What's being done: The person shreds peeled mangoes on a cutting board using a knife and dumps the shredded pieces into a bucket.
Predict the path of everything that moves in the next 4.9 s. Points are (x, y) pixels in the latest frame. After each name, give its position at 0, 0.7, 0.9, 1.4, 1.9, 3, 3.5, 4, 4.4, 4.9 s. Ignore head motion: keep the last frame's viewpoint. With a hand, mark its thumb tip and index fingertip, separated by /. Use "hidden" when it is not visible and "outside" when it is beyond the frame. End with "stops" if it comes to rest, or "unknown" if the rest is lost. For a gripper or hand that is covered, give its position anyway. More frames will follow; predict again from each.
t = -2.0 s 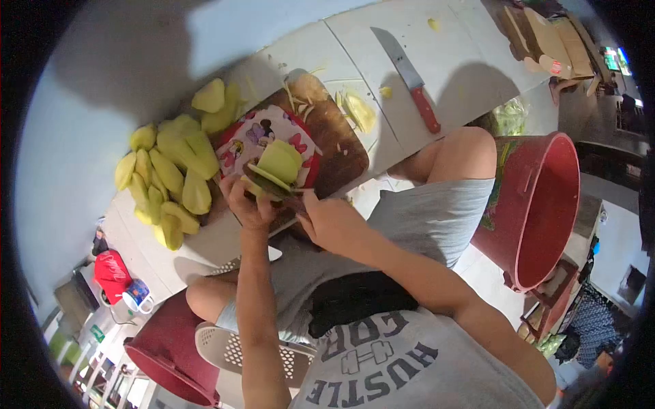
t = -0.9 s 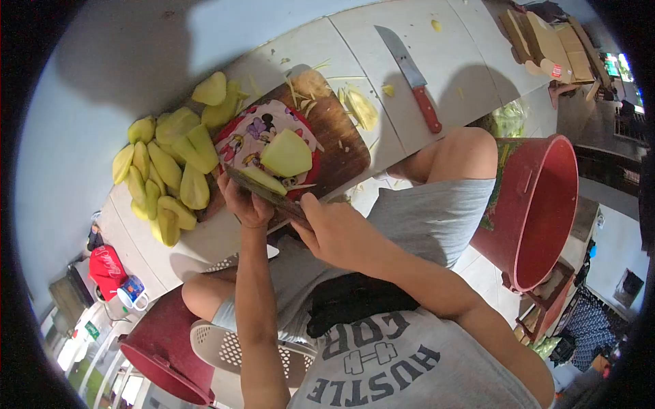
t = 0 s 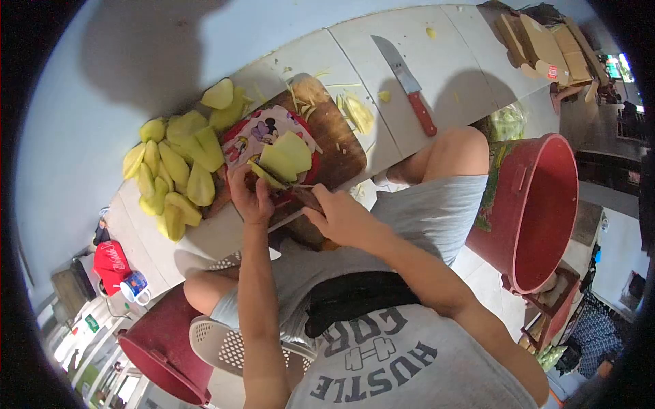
multi-blade knife with brown handle: (290, 188) (357, 164) (357, 168) (363, 166) (340, 167) (283, 164) (287, 169) (294, 168) (283, 174) (287, 171)
sliced peeled mango: (281, 162) (303, 149) (305, 146) (290, 158) (279, 165) (275, 155) (276, 155) (276, 167) (276, 159) (282, 153)
left hand: (260, 178)/(248, 165) (314, 164)/(307, 130) (320, 166)/(311, 135) (306, 166)/(297, 142) (289, 172)/(281, 147) (271, 188)/(272, 167) stops
right hand: (306, 209)/(320, 199) (372, 196)/(377, 188) (371, 199)/(376, 191) (374, 198)/(382, 194) (355, 201)/(364, 188) (301, 192)/(317, 180) (310, 196)/(326, 182) (315, 191)/(328, 179) (305, 198)/(319, 183) (305, 197)/(318, 185)

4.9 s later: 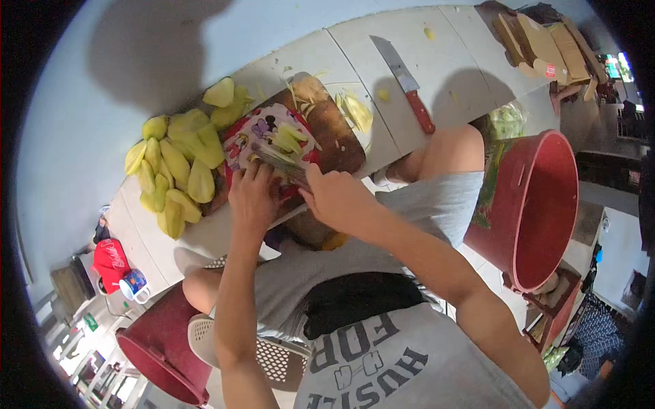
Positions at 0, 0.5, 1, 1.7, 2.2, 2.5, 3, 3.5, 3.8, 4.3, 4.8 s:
multi-blade knife with brown handle: (286, 166) (291, 168) (284, 176) (288, 175) (288, 180) (288, 179) (276, 184) (281, 179) (291, 167) (281, 186) (275, 183)
sliced peeled mango: (281, 149) (277, 153) (280, 155) (272, 157) (270, 160) (268, 161) (272, 158) (276, 155) stops
left hand: (272, 183)/(271, 165) (270, 182)/(268, 165) (270, 189)/(268, 175) (269, 185)/(269, 172) (270, 186)/(270, 176) (272, 187)/(269, 177) (272, 190)/(270, 177) (271, 185)/(270, 176) (261, 170)/(259, 159) (261, 188)/(261, 174) (259, 193)/(264, 171)
right hand: (303, 192)/(316, 180) (305, 189)/(317, 179) (305, 202)/(318, 192) (303, 196)/(315, 185) (301, 198)/(314, 186) (300, 198)/(311, 186) (294, 205)/(304, 185) (298, 200)/(310, 186) (306, 189)/(319, 179) (297, 207)/(311, 196) (290, 201)/(302, 190)

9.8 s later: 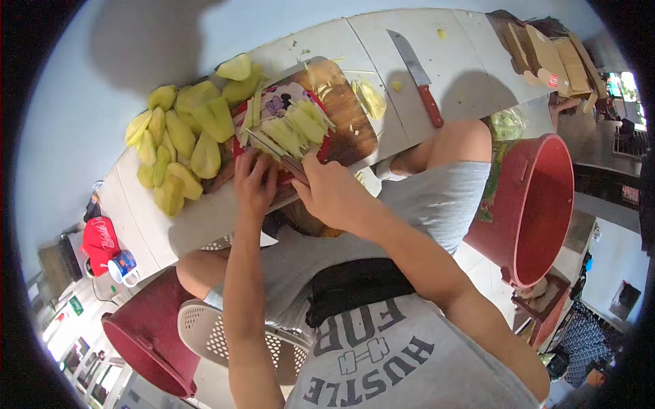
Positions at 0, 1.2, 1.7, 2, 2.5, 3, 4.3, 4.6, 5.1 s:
multi-blade knife with brown handle: (286, 160) (289, 164) (285, 169) (282, 173) (287, 170) (296, 160) (352, 160) (354, 138) (326, 125)
left hand: (271, 166)/(267, 157) (269, 170)/(265, 155) (269, 171)/(266, 161) (272, 170)/(268, 160) (270, 173)/(265, 164) (270, 165)/(263, 157) (266, 147)/(268, 114) (259, 127)/(251, 106) (297, 174)/(312, 139)
right hand: (298, 183)/(312, 169) (299, 186)/(314, 176) (298, 193)/(313, 182) (295, 193)/(310, 183) (297, 190)/(311, 180) (306, 184)/(323, 172) (378, 194)/(376, 169) (375, 176)/(377, 153) (350, 154)/(348, 161)

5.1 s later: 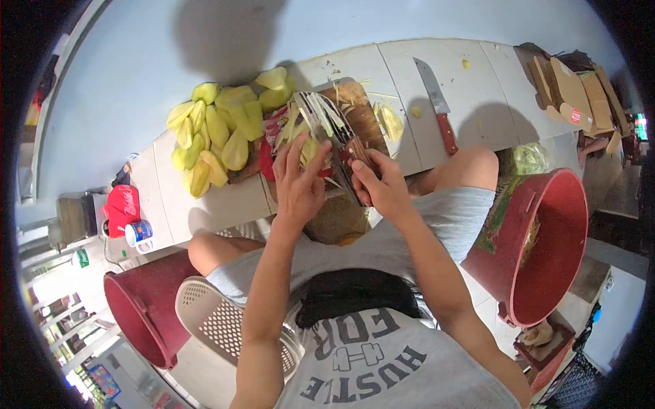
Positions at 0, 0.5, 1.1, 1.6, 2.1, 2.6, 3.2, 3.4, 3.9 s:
multi-blade knife with brown handle: (336, 135) (331, 155) (329, 85) (323, 85) (338, 61) (607, 167) (600, 214) (597, 212) (588, 168)
red-edged cartoon print cloth: (280, 133) (280, 133) (278, 140) (282, 135) (299, 127) (551, 186) (562, 197) (539, 161) (325, 104)
sliced peeled mango: (300, 138) (297, 130) (312, 141) (313, 139) (323, 121) (562, 192) (532, 237) stops
left hand: (308, 176)/(323, 146) (314, 169)/(322, 127) (281, 165)/(262, 160) (289, 152)/(287, 155) (283, 133)/(286, 135) (565, 182)/(561, 186) (573, 182)/(571, 183) (544, 131)/(544, 130) (291, 97)/(292, 90)
right hand: (353, 163)/(352, 170) (344, 165)/(345, 175) (341, 119)/(346, 108) (336, 123)/(340, 110) (352, 95)/(356, 83) (588, 193)/(601, 185) (582, 230)/(593, 225) (580, 226)/(589, 223) (572, 196)/(579, 188)

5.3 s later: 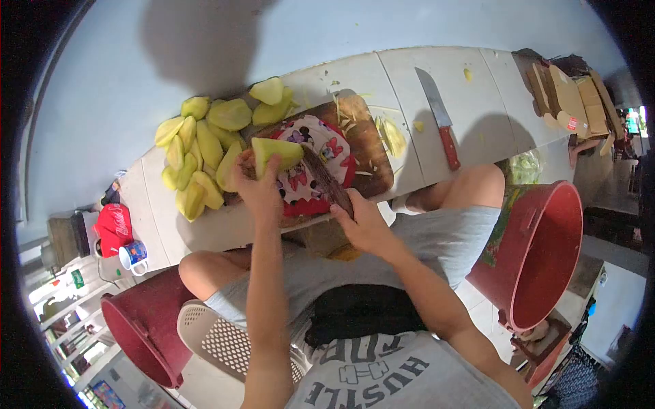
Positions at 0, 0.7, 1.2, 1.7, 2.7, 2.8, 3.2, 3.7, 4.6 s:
multi-blade knife with brown handle: (327, 180) (325, 187) (319, 183) (322, 188) (320, 187) (318, 184) (318, 189) (313, 181) (312, 185)
peeled mango piece: (275, 155) (301, 175) (299, 173) (303, 170) (311, 167) stops
left hand: (275, 155)/(254, 152) (299, 185)/(291, 178) (304, 186)/(295, 168) (306, 188)/(301, 169) (303, 189)/(300, 165) (304, 189)/(298, 171) stops
right hand: (334, 207)/(344, 199) (327, 205)/(342, 199) (334, 219)/(348, 209) (336, 225)/(353, 218) (340, 223)/(357, 216) (334, 214)/(349, 209) (335, 225)/(352, 219) (323, 207)/(337, 200) (325, 210)/(338, 204)

